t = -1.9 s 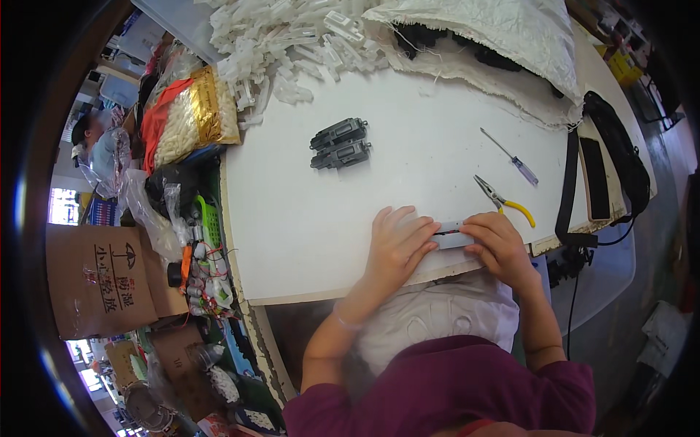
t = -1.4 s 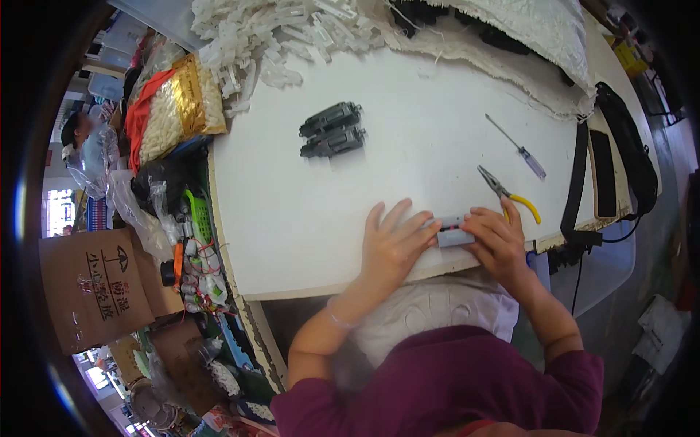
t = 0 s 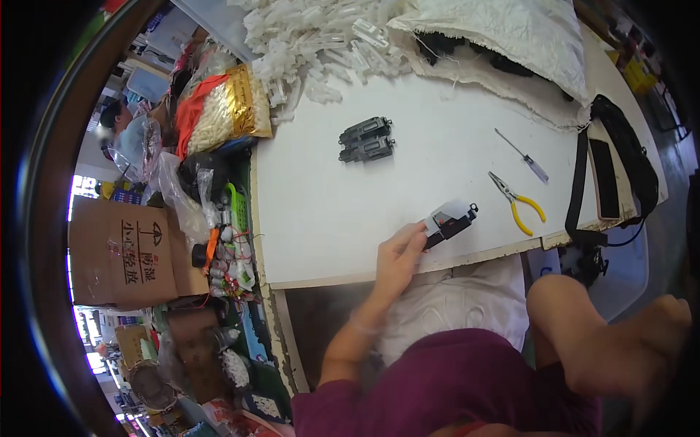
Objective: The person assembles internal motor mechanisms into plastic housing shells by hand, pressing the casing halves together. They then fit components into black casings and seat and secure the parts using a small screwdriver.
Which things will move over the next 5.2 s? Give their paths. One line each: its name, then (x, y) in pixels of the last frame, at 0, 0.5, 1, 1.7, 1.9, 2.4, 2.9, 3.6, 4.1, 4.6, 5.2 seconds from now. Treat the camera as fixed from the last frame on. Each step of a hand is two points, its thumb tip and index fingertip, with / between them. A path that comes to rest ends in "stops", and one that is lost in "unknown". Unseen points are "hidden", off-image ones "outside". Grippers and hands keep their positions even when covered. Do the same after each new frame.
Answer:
black mechanism with clear shell: (446, 223) (432, 236) (408, 270) hidden hidden hidden hidden hidden hidden hidden hidden
black motor mechanism: (367, 151) (367, 151) (367, 151) (369, 154) (394, 177) (453, 222) stops
black casing half: hidden hidden hidden hidden hidden (451, 214) (676, 270) hidden hidden hidden hidden
left hand: (419, 233)/(426, 225) (405, 241)/(426, 244) (378, 274)/(390, 282) (355, 311)/(361, 288) (367, 272)/(370, 253) (446, 241)/(427, 194) (366, 203)/(349, 167) (438, 222)/(439, 203) (442, 226)/(446, 206) (442, 226)/(447, 205) (374, 167)/(371, 144)

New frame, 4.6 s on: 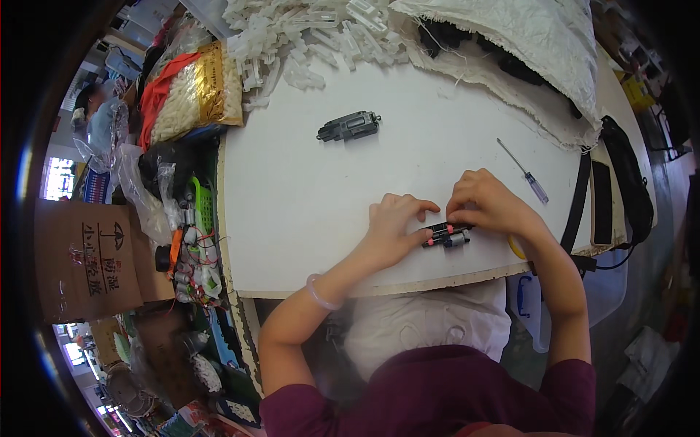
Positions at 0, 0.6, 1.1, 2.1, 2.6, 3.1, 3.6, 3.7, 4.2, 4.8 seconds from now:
clear plastic shell: (303, 78) (303, 78) (308, 76) (443, 234) stops
left hand: (427, 236)/(435, 214) (356, 167)/(353, 140) (304, 88)/(316, 71) (414, 249)/(412, 221) (417, 249)/(415, 226) (417, 251)/(416, 227) (417, 251)/(415, 227) (416, 251)/(415, 228) (421, 247)/(424, 229) (420, 247)/(427, 226)
right hand: (455, 222)/(455, 217) (588, 210)/(597, 192) (531, 241)/(529, 230) (468, 243)/(470, 220) (471, 245)/(470, 226) (471, 246)/(469, 227) (472, 245)/(468, 227) (471, 245)/(468, 227) (471, 244)/(466, 224) (470, 243)/(459, 229)

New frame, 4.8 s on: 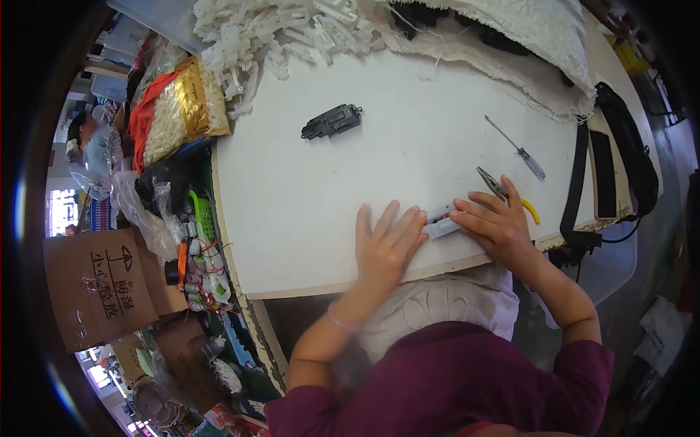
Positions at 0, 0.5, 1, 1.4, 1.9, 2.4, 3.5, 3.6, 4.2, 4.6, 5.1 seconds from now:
black motor mechanism: (439, 223) (441, 240) (436, 262) (439, 268) (442, 281) (425, 278) hidden hidden hidden hidden hidden
black motor mechanism: (331, 121) (331, 121) (331, 121) (331, 121) (331, 121) (331, 121) (382, 181) (394, 192) (423, 219) (430, 211) (429, 218)
black casing half: hidden hidden hidden hidden hidden hidden hidden hidden (426, 209) (589, 186) (661, 270)
clear plastic shell: (440, 221) (438, 232) (440, 254) (443, 257) (442, 271) (418, 272) hidden hidden hidden hidden hidden
left hand: (418, 236)/(422, 214) (405, 241)/(414, 223) (421, 281)/(416, 254) (427, 284)/(425, 259) (431, 292)/(429, 267) (403, 286)/(410, 268) (351, 204)/(345, 174) (359, 215)/(352, 184) (407, 231)/(392, 192) (410, 229)/(397, 190) (397, 232)/(382, 195)
right hand: (468, 228)/(455, 214) (461, 263)/(455, 221) (457, 274)/(460, 239) (459, 276)/(462, 240) (453, 284)/(459, 255) (440, 292)/(438, 257) (415, 179)/(393, 160) (427, 192)/(406, 173) (456, 225)/(453, 206) (594, 219)/(602, 199) (652, 282)/(654, 277)

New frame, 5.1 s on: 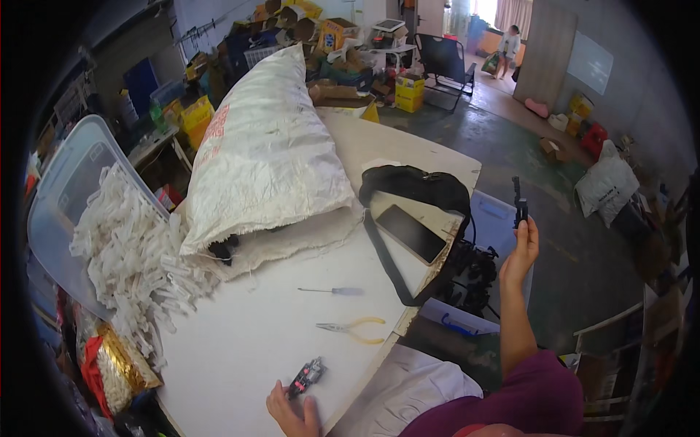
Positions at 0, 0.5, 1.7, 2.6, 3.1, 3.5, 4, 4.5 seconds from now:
clear plastic shell: hidden hidden (274, 397) (305, 375) (308, 375) stops
left hand: (307, 398)/(277, 382) (280, 404)/(253, 387) (248, 404)/(252, 395) (304, 393)/(287, 382) (306, 392)/(290, 382) (307, 390)/(297, 379) stops
right hand: (522, 223)/(522, 216) (426, 272)/(433, 252) (361, 349)/(348, 345) (329, 366)/(313, 359) stops

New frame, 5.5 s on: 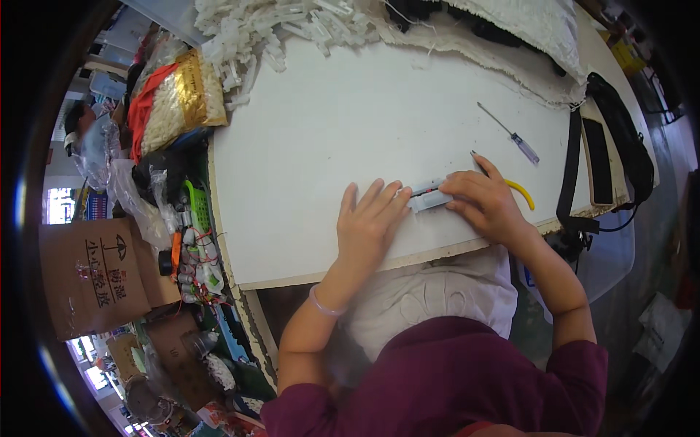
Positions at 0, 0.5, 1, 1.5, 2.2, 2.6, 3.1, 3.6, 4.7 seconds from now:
black motor mechanism: (428, 197) (429, 198) (421, 202) (421, 202) (423, 206) (426, 252) (397, 259) hidden hidden
clear plastic shell: (428, 194) (429, 196) (422, 199) (422, 199) (423, 202) (431, 253) (402, 261) hidden hidden
left hand: (402, 208)/(407, 190) (403, 208)/(407, 189) (411, 202)/(394, 192) (411, 203)/(397, 191) (404, 220)/(401, 195) (401, 260)/(394, 245) (373, 271)/(366, 251) (316, 323)/(305, 305) (427, 235)/(406, 189)
right hand: (455, 205)/(447, 190) (451, 205)/(442, 184) (442, 206)/(424, 185) (441, 206)/(425, 184) (442, 214)/(424, 189) (435, 281)/(439, 211) (430, 275)/(428, 222) (460, 94)/(452, 69) (440, 218)/(416, 173)

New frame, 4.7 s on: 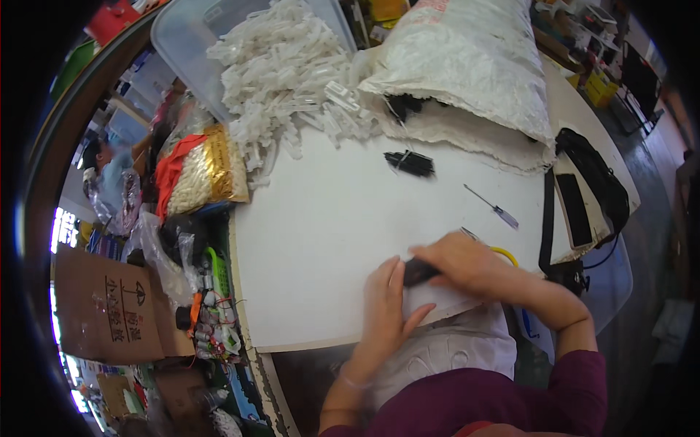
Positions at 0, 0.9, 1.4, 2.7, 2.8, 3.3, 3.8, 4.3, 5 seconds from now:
black plastic casing unit: (420, 270) (421, 287) (422, 291) (408, 275) (408, 276) (414, 275) (428, 298) (377, 285) (396, 301)
small clear-handled screwdriver: (494, 209) (472, 271) (476, 270) (462, 304) (462, 304) (467, 299) (478, 279) (448, 278) (398, 275)
left hand: (426, 299)/(408, 262) (423, 299)/(414, 266) (426, 304)/(414, 265) (414, 284)/(400, 250) (414, 285)/(400, 250) (418, 285)/(403, 250) (435, 283)/(424, 248) (368, 277)/(360, 252) (382, 310)/(381, 284)
right hand: (436, 283)/(415, 249) (475, 274)/(470, 272) (482, 276)/(476, 267) (464, 305)/(452, 300) (464, 306)/(453, 300) (470, 302)/(458, 299) (478, 289)/(474, 287) (444, 270)/(433, 259) (416, 288)/(408, 273)

